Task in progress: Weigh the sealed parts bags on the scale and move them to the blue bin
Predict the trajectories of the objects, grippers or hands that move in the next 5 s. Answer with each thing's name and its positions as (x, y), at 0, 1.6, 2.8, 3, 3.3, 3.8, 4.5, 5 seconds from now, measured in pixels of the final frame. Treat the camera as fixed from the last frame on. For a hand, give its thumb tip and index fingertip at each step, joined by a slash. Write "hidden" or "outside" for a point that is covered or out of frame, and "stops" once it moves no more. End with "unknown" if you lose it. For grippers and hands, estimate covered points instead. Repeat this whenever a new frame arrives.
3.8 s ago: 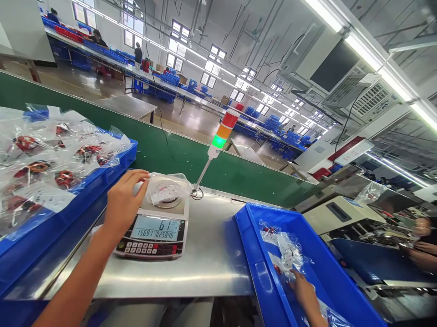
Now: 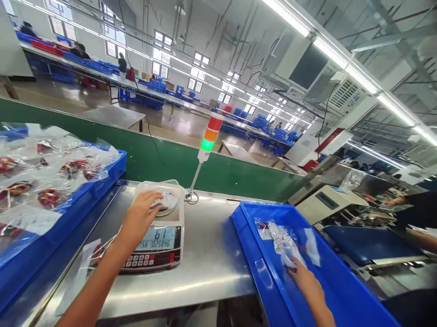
clear bag of red parts with white label: (165, 200) hidden (296, 256) stops
clear bag of red parts with white label: hidden (160, 199) (158, 273) (168, 291) (176, 293) (173, 287) (152, 198) (156, 203)
clear bag of red parts with white label: hidden hidden (160, 199) (160, 199) (160, 199) (160, 199) (222, 212) (259, 233)
left hand: (161, 204)/(164, 198) (148, 199)/(149, 198) (149, 247)/(141, 249) (158, 256)/(151, 267) (164, 263)/(162, 272) (164, 268)/(169, 272) (169, 186)/(173, 189) unknown

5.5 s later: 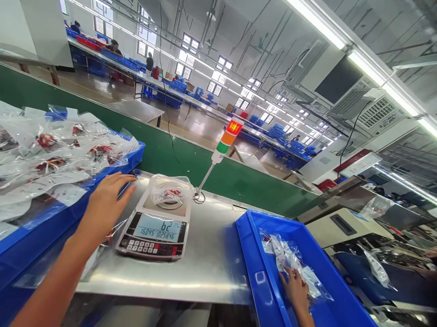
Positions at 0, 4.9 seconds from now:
left hand: (135, 183)/(136, 181) (117, 183)/(119, 182)
right hand: (287, 271)/(283, 267) (269, 252)/(278, 247)

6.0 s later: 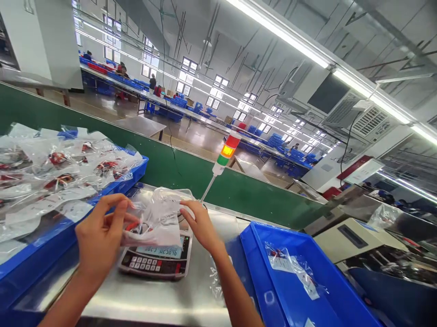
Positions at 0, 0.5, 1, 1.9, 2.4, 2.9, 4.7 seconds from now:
clear bag of red parts with white label: (171, 205) (179, 280) (171, 288) (165, 203) (175, 205) (175, 205) hidden
clear bag of red parts with white label: (145, 225) (170, 202) (170, 202) (209, 201) hidden hidden hidden
left hand: (128, 200)/(128, 204) (164, 247)/(168, 243) (161, 253)/(163, 256) (154, 191)/(155, 194) unknown
right hand: (184, 207)/(174, 207) (205, 262)/(197, 266) (202, 273)/(192, 277) (223, 206)/(225, 208) (228, 208)/(222, 205) unknown

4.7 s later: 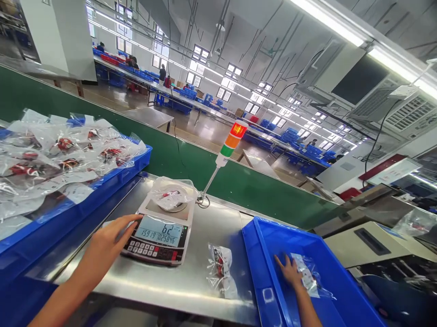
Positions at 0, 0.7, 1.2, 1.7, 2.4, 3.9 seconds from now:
clear bag of red parts with white label: (171, 195) (171, 195) (189, 190) outside outside hidden
clear bag of red parts with white label: hidden hidden (142, 177) (174, 188) (174, 188) hidden
left hand: (137, 225)/(142, 219) (159, 213)/(164, 204) (125, 165)/(125, 168) unknown
right hand: (274, 250)/(282, 251) (288, 261)/(292, 260) (205, 192)/(201, 189) (224, 246)/(227, 238) (287, 289)/(288, 270) (223, 227)/(223, 221)

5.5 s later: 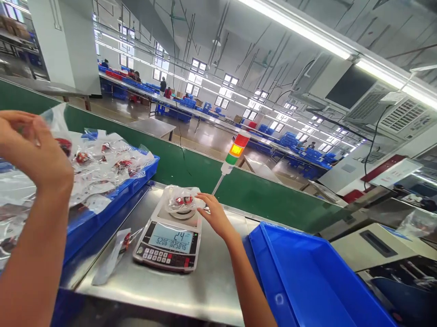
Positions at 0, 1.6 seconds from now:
right hand: (198, 209)/(193, 198) (167, 158)/(164, 158)

